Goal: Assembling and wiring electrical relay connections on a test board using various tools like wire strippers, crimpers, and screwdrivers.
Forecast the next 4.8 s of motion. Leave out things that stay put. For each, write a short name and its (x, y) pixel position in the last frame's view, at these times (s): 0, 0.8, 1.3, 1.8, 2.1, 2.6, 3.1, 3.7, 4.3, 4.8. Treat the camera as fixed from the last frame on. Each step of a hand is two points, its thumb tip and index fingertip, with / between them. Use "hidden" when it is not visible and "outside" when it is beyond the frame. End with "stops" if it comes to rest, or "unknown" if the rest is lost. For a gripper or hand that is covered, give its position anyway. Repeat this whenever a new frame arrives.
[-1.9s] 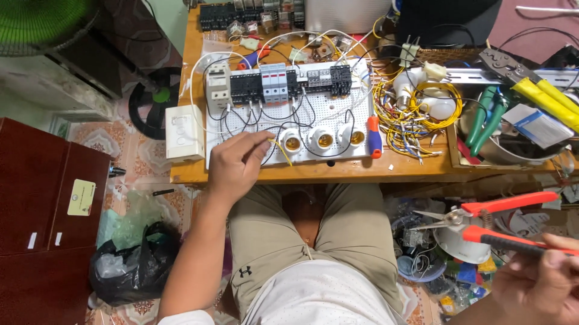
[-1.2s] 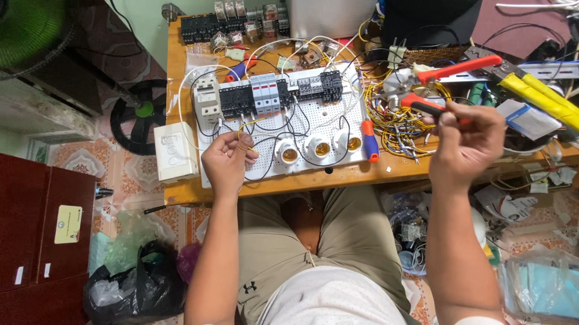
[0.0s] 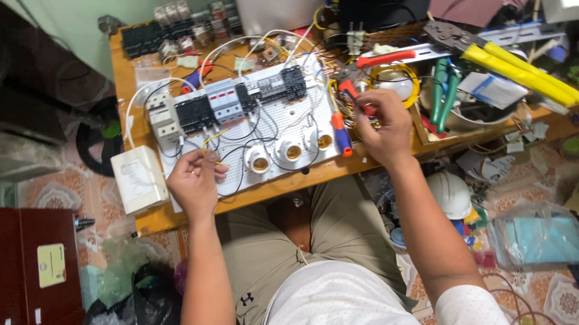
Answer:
red-handled wire stripper pliers: (360, 77) (485, 128) (532, 189) (538, 190) (537, 194) (531, 192) (530, 188) (520, 186) (511, 189) (497, 183)
coiled yellow cable with plug: (394, 86) (394, 86) (394, 86) (392, 83) (409, 59) (394, 50) (374, 7) outside (495, 26) (475, 41)
left hand: (212, 151)/(208, 152) (341, 120)/(329, 120) (362, 127)/(357, 106) (385, 109)/(382, 108) (396, 64)/(391, 72) (381, 35)/(384, 39) outside/(359, 8) outside (459, 57)/(478, 39) (377, 90)/(372, 76)
right hand: (356, 110)/(358, 104) (540, 158)/(546, 149) outside/(568, 236) outside outside outside outside outside/(573, 209) (565, 212)/(563, 210) (551, 204)/(548, 200)

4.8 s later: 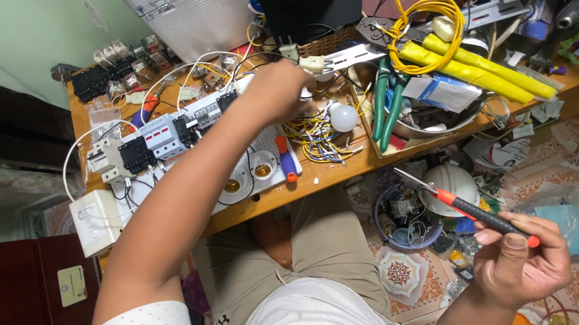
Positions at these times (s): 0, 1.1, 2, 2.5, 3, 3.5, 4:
red-handled wire stripper pliers: (458, 204) (460, 204) (450, 205) (457, 206) (456, 206) (445, 205) (447, 208)
white light bulb: (343, 117) (232, 27) (248, 63) stops
white light bulb: (302, 87) (302, 87) (304, 95) (287, 71) (233, 41) (225, 59) (225, 59)
left hand: (318, 108)/(314, 93) (246, 42)/(239, 17) (289, 86)/(313, 83) (279, 87)/(276, 59) (246, 48)/(219, 35) (284, 83)/(270, 72) (296, 111)/(297, 103)
right hand: (514, 232)/(517, 222) (518, 232)/(518, 227) (505, 231)/(507, 224) (513, 232)/(513, 227) (511, 229)/(510, 224) (498, 228)/(497, 220) (498, 230)/(499, 224)

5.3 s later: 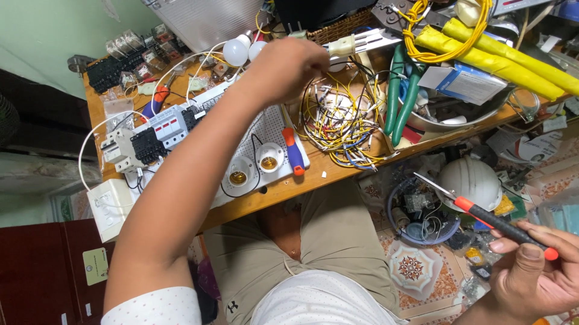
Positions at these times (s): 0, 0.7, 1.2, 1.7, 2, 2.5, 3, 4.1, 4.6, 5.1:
red-handled wire stripper pliers: (476, 210) (478, 210) (468, 211) (471, 210) (447, 187) (300, 129) (284, 125) (310, 123) stops
cream plug with yellow and black leads: (298, 36) (298, 36) (298, 36) (298, 36) (298, 36) (298, 36) (298, 36) outside outside outside
left hand: (293, 76)/(315, 74) (271, 71)/(275, 74) (268, 76)/(267, 74) (272, 181)/(276, 163) (176, 208)/(176, 201) (174, 193)/(176, 193) (174, 193)/(175, 194) stops
right hand: (531, 239)/(533, 232) (533, 245)/(536, 235) (523, 252)/(527, 240) (530, 241)/(524, 224) (472, 211)/(482, 215) (279, 137)/(285, 136) (267, 153)/(263, 132) outside outside unknown

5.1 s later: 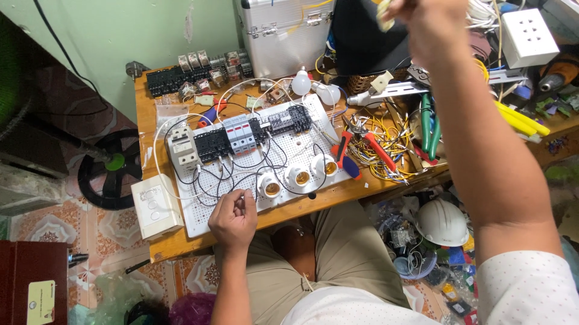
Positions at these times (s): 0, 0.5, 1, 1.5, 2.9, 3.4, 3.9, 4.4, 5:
cream plug with yellow and black leads: (359, 50) (343, 69) (330, 84) stops
left hand: (246, 192)/(246, 195) (245, 191)/(244, 193) (243, 189)/(240, 193) (242, 192)/(238, 195) (250, 197)/(249, 200) (208, 243)/(213, 240) outside outside (169, 309)/(181, 313)

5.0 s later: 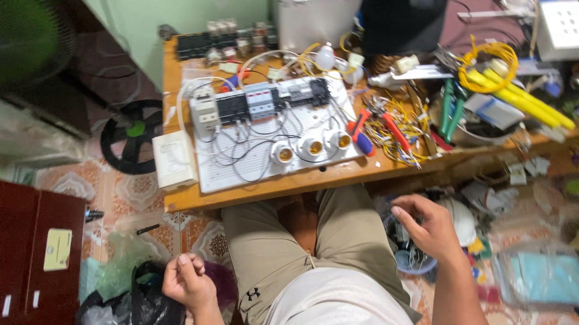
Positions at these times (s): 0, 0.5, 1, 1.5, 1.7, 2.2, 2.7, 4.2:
red-handled wire stripper pliers: (377, 125) (377, 125) (378, 122) (403, 125) (394, 125) (365, 125) (359, 128) (359, 128)
left hand: (183, 256)/(193, 262) (268, 242)/(268, 240) (272, 233)/(270, 235) (268, 232)/(266, 238) (268, 232)/(265, 240) (267, 230)/(265, 241) (270, 230)/(266, 242) (313, 226)/(313, 223)
right hand: (396, 211)/(394, 206) (412, 176)/(419, 161) (406, 141)/(410, 134) (442, 140)/(442, 143) (436, 142)/(438, 144) (395, 141)/(399, 137) (402, 116)/(405, 107) unknown

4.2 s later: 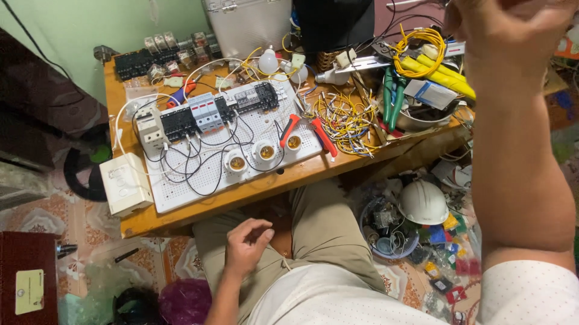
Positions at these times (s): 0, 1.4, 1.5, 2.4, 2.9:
thin black wire: hidden (289, 243) (286, 243) (269, 263) (243, 275)
left hand: (269, 230)/(270, 227) (293, 246)/(296, 249) (296, 251)/(295, 257) (298, 284)/(296, 286) (287, 302)/(286, 296)

